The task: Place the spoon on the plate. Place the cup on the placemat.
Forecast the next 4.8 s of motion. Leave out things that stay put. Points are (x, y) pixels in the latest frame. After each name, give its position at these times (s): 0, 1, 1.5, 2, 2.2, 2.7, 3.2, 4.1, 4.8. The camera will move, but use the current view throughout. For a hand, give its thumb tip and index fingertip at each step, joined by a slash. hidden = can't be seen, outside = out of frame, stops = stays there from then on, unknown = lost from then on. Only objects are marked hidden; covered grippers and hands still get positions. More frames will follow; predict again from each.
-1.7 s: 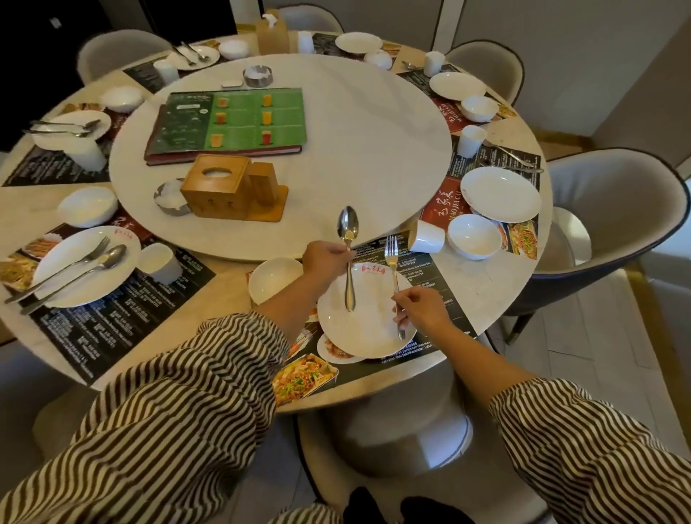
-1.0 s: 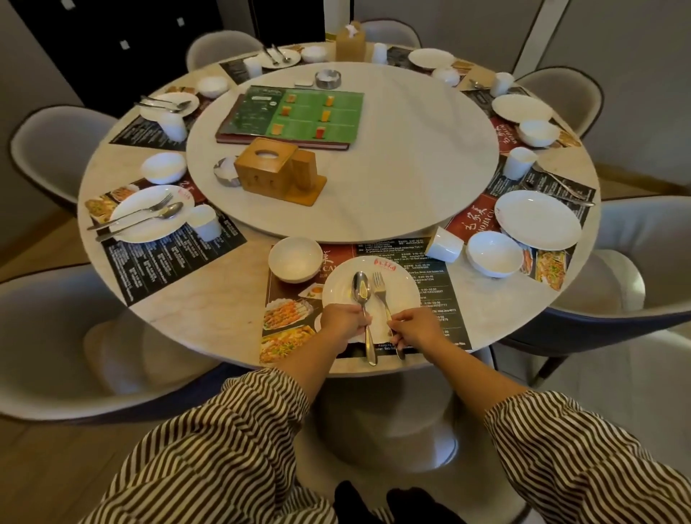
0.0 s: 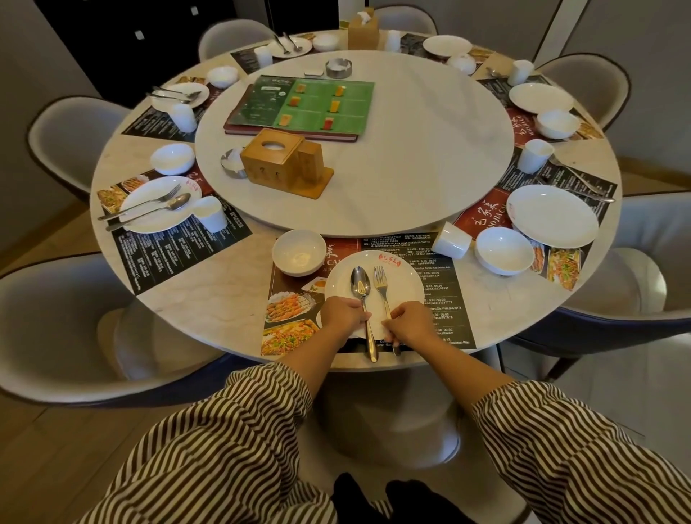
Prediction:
small white cup: (451, 241) (451, 241) (451, 241) (451, 241) (451, 241) (451, 241) (451, 241) (435, 239) (430, 235)
left hand: (369, 315)/(361, 305) (367, 314)/(364, 307) (359, 316)/(357, 307) (372, 323)/(369, 313) (373, 309)/(371, 298) (393, 296)/(389, 286) (434, 278)/(425, 271) (416, 256)/(408, 251) (406, 259)/(398, 254)
right hand: (386, 322)/(388, 324) (388, 324)/(392, 322) (402, 317)/(403, 321) (421, 320)/(423, 323) (422, 310)/(423, 310) (427, 296)/(427, 294) (468, 257)/(468, 246) (430, 246)/(438, 223) (424, 250)/(431, 221)

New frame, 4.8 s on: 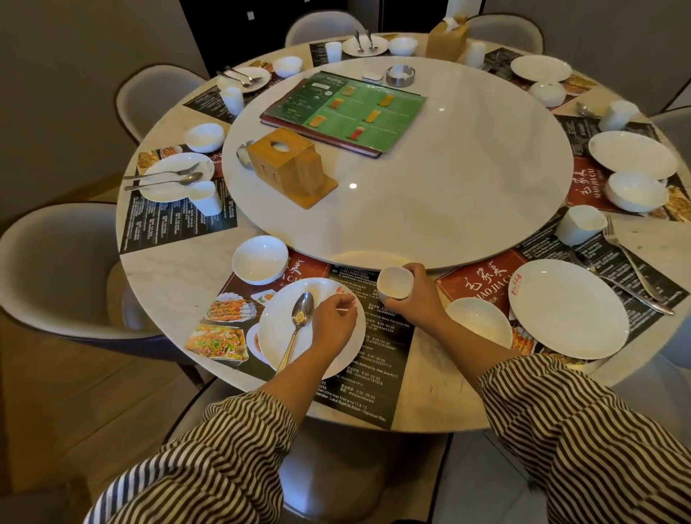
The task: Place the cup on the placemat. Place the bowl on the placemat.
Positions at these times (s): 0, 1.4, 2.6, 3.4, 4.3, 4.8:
small white bowl: (480, 323) (480, 323) (480, 323) (480, 323) (486, 285) (484, 288)
left hand: (353, 303)/(351, 294) (355, 353)/(347, 332) (481, 391)/(473, 376) (455, 343)/(436, 336) (460, 294)/(470, 294) (458, 293)/(456, 290)
right hand: (378, 299)/(403, 269) (411, 346)/(414, 325) (581, 376)/(571, 372) (529, 326)/(549, 349) (516, 277)/(520, 291) (510, 279)/(514, 292)

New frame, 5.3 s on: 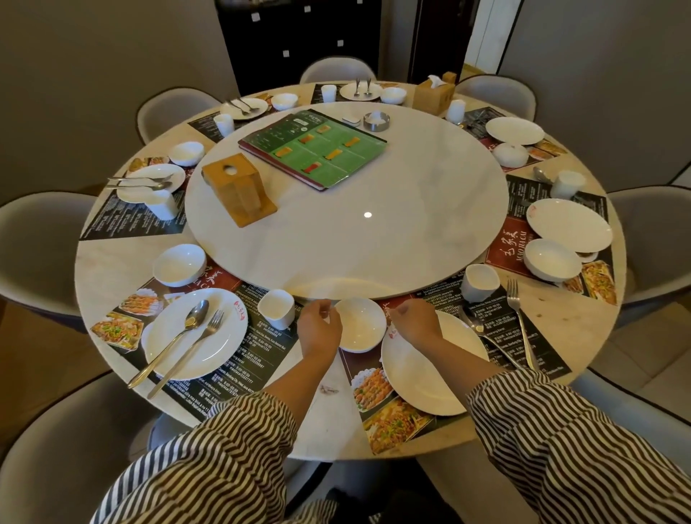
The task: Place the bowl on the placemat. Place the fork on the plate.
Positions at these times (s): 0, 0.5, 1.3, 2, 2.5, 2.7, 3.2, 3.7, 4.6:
white plate with red logo: (434, 362) (434, 362) (436, 362) (444, 356) stops
left hand: (332, 307)/(330, 301) (362, 319)/(362, 311) (392, 370)/(391, 366) (402, 368)/(393, 359) (403, 366)/(400, 362) (404, 366)/(400, 360) (470, 359)/(457, 344) (524, 386)/(520, 378) (516, 356)/(514, 349)
right hand: (393, 310)/(393, 327) (417, 329)/(413, 334) (488, 361)/(489, 361) (494, 351)/(494, 354) (499, 350)/(497, 353) (500, 348)/(499, 358) (549, 352)/(548, 363) (565, 366)/(568, 377) (516, 327)/(521, 331)

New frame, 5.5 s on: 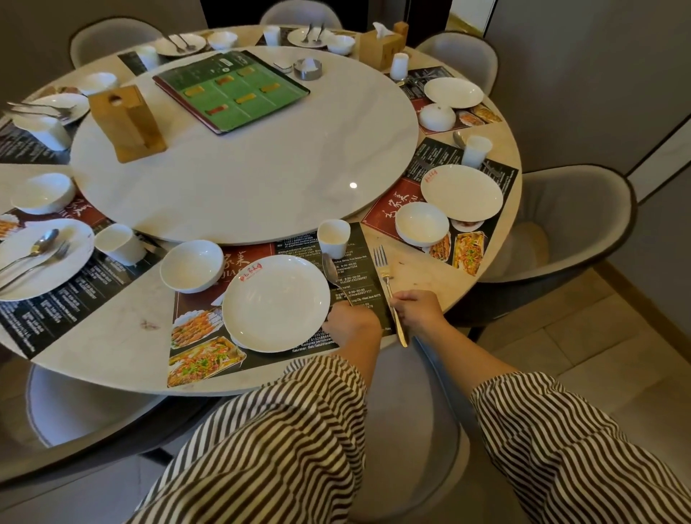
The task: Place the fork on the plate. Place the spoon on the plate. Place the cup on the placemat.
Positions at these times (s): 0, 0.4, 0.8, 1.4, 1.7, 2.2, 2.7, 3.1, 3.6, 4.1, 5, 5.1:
metal spoon: (339, 285) (353, 303) (287, 310) (269, 318) (267, 317) (267, 314) (271, 316) (270, 316) (268, 318) stops
metal fork: (390, 294) (379, 297) (306, 307) (289, 311) stops
left hand: (356, 307)/(358, 308) (357, 317)/(361, 317) (292, 332)/(292, 331) (270, 337)/(268, 338) (270, 336)/(265, 337) (272, 330)/(266, 331) (283, 336)/(267, 336) (280, 331)/(262, 333) (269, 314)/(258, 322) (259, 296)/(258, 291) (252, 258)/(252, 251) (254, 258)/(254, 252)
right hand: (388, 304)/(387, 301) (376, 306)/(375, 307) (304, 312)/(305, 309) (287, 318)/(292, 321) (288, 320)/(296, 322) (286, 321)/(295, 321) (283, 320)/(297, 316) (284, 320)/(296, 317) (291, 312)/(305, 309) (316, 279)/(322, 279) (316, 243)/(349, 230) (316, 243)/(346, 228)

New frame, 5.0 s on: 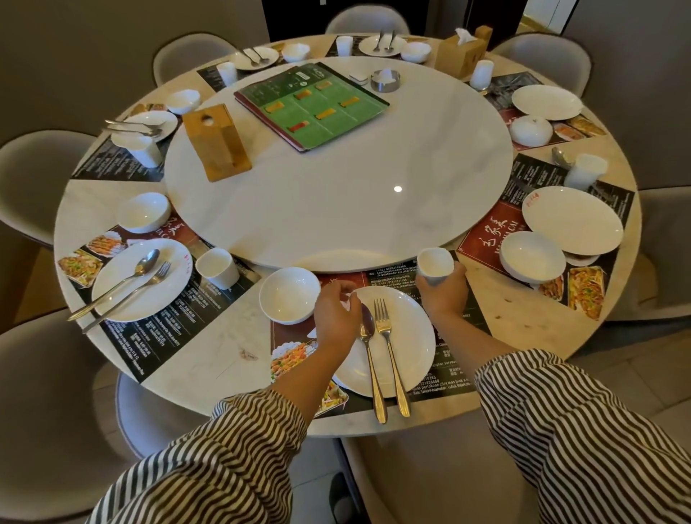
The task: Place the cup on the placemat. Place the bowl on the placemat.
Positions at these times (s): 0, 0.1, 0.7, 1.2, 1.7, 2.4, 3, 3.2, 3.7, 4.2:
left hand: (353, 293)/(353, 286) (356, 293)/(355, 286) (360, 292)/(360, 284) (356, 291)/(357, 283) (359, 295)/(358, 287) (384, 363)/(368, 334) (476, 444)/(433, 390) (544, 432)/(480, 363) (662, 415)/(601, 332) outside
right hand: (417, 277)/(451, 263) (417, 277)/(448, 261) (414, 275)/(443, 259) (415, 279)/(446, 263) (423, 294)/(469, 273) (466, 359)/(482, 321) (586, 428)/(603, 358) (635, 431)/(656, 361) outside outside

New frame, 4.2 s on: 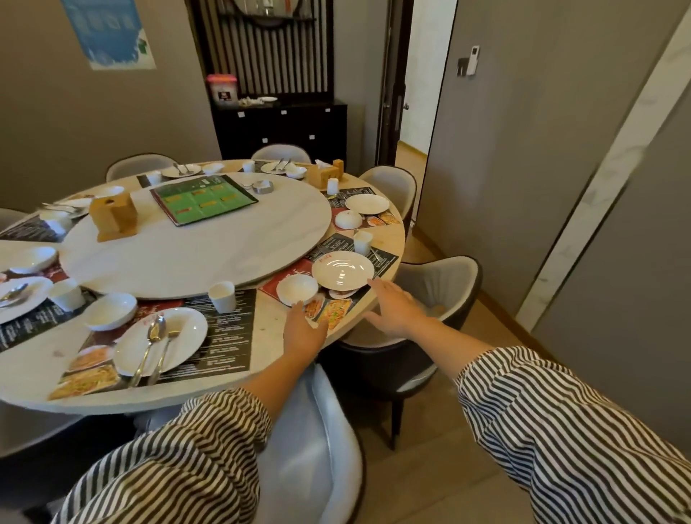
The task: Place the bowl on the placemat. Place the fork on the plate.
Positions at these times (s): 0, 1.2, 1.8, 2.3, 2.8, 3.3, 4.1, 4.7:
small white bowl: (297, 290) (297, 287) (289, 282) stops
left hand: (328, 318)/(305, 302) (291, 295)/(276, 298) (282, 292)/(270, 291) (278, 288)/(266, 288) (276, 283)/(268, 288) (293, 279)/(292, 278) (361, 284)/(359, 286) (364, 258)/(362, 258)
right hand: (363, 311)/(370, 277) (320, 277)/(323, 284) (304, 274)/(306, 279) (305, 273)/(305, 278) (301, 268)/(301, 271) (318, 262)/(315, 264) (382, 256)/(382, 259) (374, 244)/(375, 247)

